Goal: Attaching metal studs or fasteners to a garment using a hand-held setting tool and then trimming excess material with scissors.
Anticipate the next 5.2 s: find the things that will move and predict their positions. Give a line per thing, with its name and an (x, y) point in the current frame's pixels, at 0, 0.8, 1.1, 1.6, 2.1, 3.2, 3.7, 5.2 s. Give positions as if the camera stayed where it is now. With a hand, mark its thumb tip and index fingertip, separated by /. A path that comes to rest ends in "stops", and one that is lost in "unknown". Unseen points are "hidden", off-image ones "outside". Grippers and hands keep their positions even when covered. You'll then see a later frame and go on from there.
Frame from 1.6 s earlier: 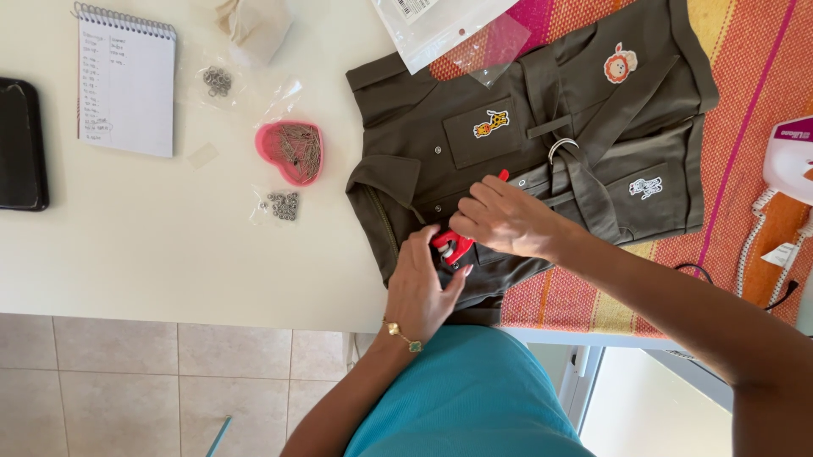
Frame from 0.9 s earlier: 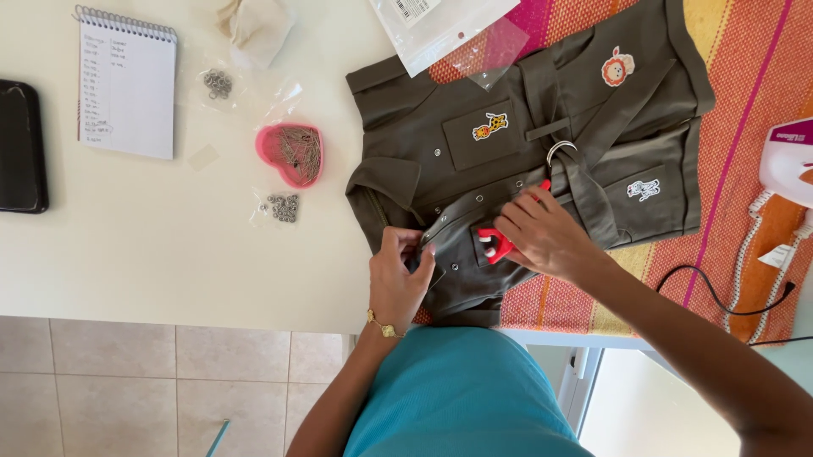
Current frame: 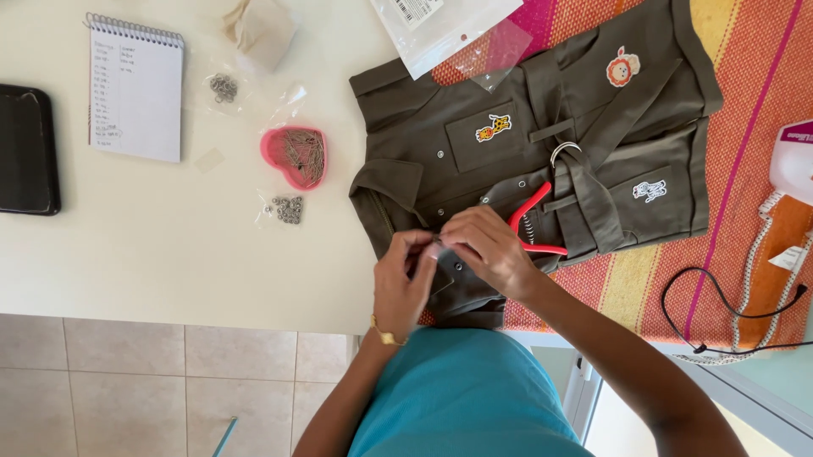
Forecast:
left hand: (427, 247)/(430, 237) (443, 268)/(448, 258) (453, 279)/(456, 276) (455, 265)/(454, 267) (445, 252)/(449, 249) (446, 261)/(453, 257) (455, 267)/(451, 255) (439, 244)/(434, 249)
right hand: (444, 245)/(443, 247) (454, 257)/(452, 256) (440, 244)/(437, 240) (441, 248)/(438, 243) (460, 267)/(458, 265) (458, 260)/(460, 261) (453, 259)/(458, 259) (517, 261)/(519, 230)

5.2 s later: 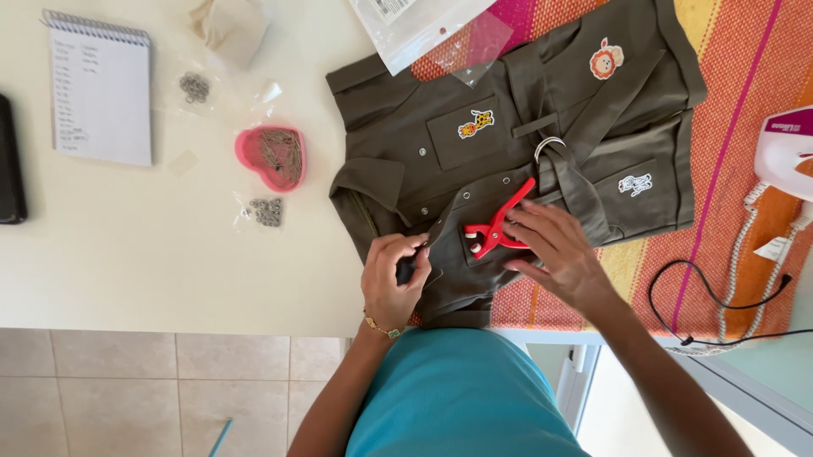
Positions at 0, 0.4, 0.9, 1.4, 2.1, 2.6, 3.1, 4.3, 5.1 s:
red snap-setting pliers: (498, 231) (510, 197) (510, 197) (510, 197) (528, 244) (497, 238) (474, 248) (473, 246) (486, 263)
olive green romper: (514, 160) (513, 152) (506, 152) (512, 153) (515, 153) (513, 158) (511, 157) (509, 159) (485, 156)
left hand: (423, 246)/(418, 251) (431, 247)/(427, 259) (431, 251)/(434, 247) (434, 252)/(427, 255) (441, 251)/(430, 280) (431, 260)/(416, 276) (438, 265)/(427, 294) (439, 265)/(423, 300) (447, 278)/(451, 281)
right hand: (503, 261)/(504, 230) (475, 254)/(469, 238) (440, 247)/(444, 247) (457, 247)/(457, 241) (514, 237)/(510, 221) (510, 268)/(497, 219) (480, 234)/(480, 218) (479, 231)/(483, 223) (499, 253)/(505, 236)

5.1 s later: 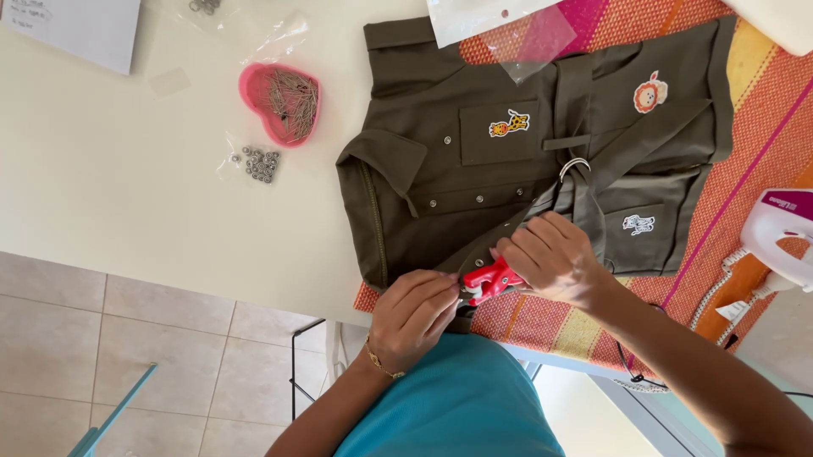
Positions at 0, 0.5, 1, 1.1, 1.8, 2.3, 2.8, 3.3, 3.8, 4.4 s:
red snap-setting pliers: (493, 277) (502, 271) (498, 279) (499, 280) (500, 285) (498, 284) (544, 312) (507, 303) (504, 298) (502, 321)
left hand: (456, 288)/(461, 291) (453, 282)/(471, 285) (445, 303)/(480, 300) (465, 311)/(472, 303) (473, 315)/(471, 308) (472, 314)/(468, 304) (471, 312)/(466, 311) (474, 309)/(471, 309) (463, 314)/(465, 309) (458, 321)/(464, 315)
right hand: (507, 270)/(512, 251) (497, 255)/(510, 249) (506, 249)/(511, 253) (499, 248)/(513, 256) (493, 249)/(520, 263) (494, 248)/(524, 266) (519, 312)/(512, 312) (477, 310)/(494, 328) (477, 310)/(497, 319) (473, 322)/(492, 337)

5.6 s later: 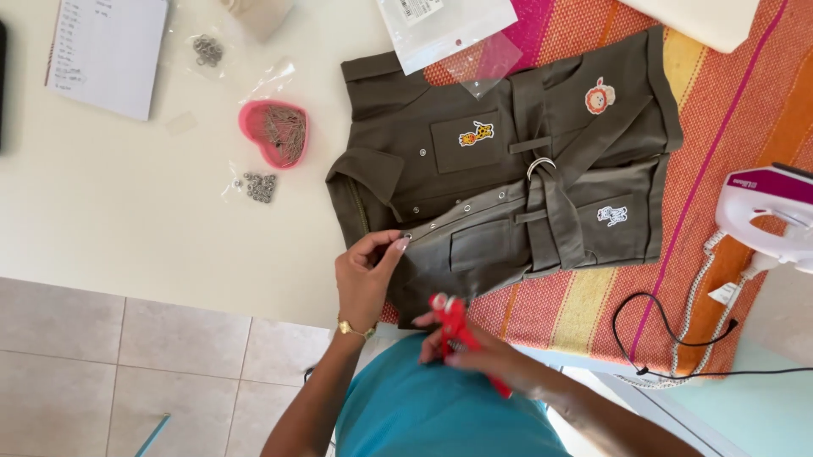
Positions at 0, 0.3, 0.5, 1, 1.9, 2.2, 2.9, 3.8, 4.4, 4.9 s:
red snap-setting pliers: (457, 330) (463, 252) (434, 219) (439, 232) (433, 235) (436, 239) (449, 244) (436, 238) (441, 241) (449, 194)
olive green romper: (503, 175) (507, 174) (506, 176) (495, 176) (496, 175) (493, 177) (482, 177) (476, 175) (484, 175) (491, 174)
left hand: (406, 241)/(401, 234) (404, 237)/(401, 230) (408, 240)/(403, 232) (406, 246)/(408, 237) (418, 256)/(398, 236) (426, 250)/(408, 229) (432, 254)/(414, 257) (425, 252)/(405, 257) (432, 256)/(407, 255) (410, 252)/(400, 251)
right hand: (448, 358)/(424, 319) (457, 263)/(454, 232) (450, 218)/(444, 199) (443, 220)/(446, 216) (440, 216)/(454, 221) (439, 221)/(454, 225) (439, 210)/(449, 210) (407, 210)/(421, 204) (425, 210)/(444, 216) (440, 177)/(445, 169)

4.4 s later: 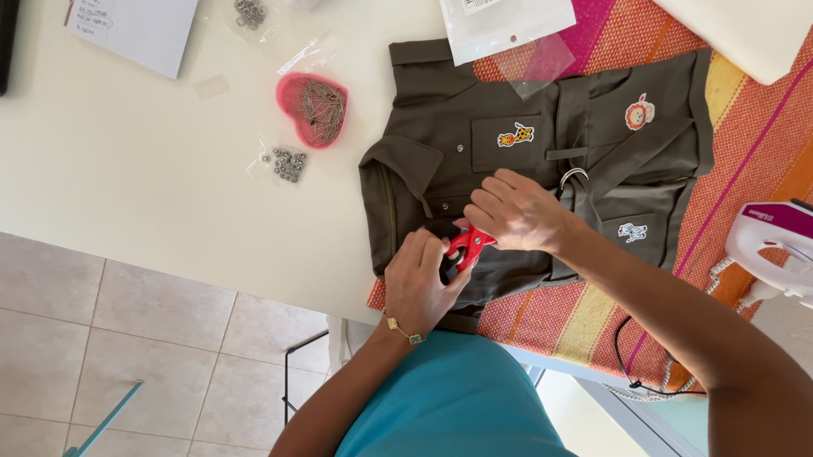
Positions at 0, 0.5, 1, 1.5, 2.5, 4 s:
red snap-setting pliers: (474, 241) (485, 195) (511, 151) stops
olive green romper: (533, 182) (539, 181) (544, 181) (547, 181) (571, 184) (576, 193)
left hand: (468, 257)/(443, 253) (442, 250)/(433, 248) (443, 249)/(443, 246) (448, 262)/(445, 255) (473, 298)/(474, 292) (485, 325)/(480, 325)
right hand: (469, 210)/(484, 218) (485, 178)/(492, 170) (457, 244)/(455, 232) (452, 252)/(453, 249) (485, 300)/(487, 305) (491, 316)/(484, 311)

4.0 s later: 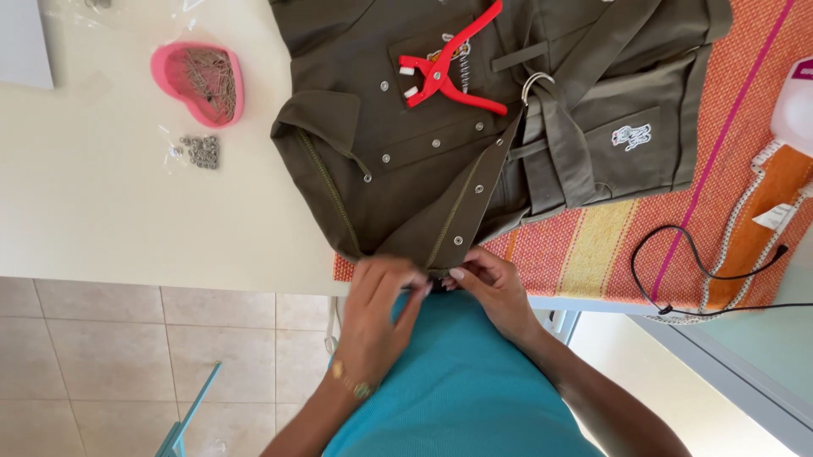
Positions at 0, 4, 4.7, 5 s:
olive green romper: (489, 114) (466, 224) (413, 192) (415, 182)
gold-handled scissors: hidden (641, 335) (596, 239) (559, 232)
left hand: (429, 288)/(421, 289) (587, 382)/(580, 375) (406, 248)/(414, 240) (388, 226)/(402, 215)
right hand: (454, 272)/(448, 267) (644, 359)/(587, 299) (554, 239)/(540, 221) (518, 246)/(501, 235)

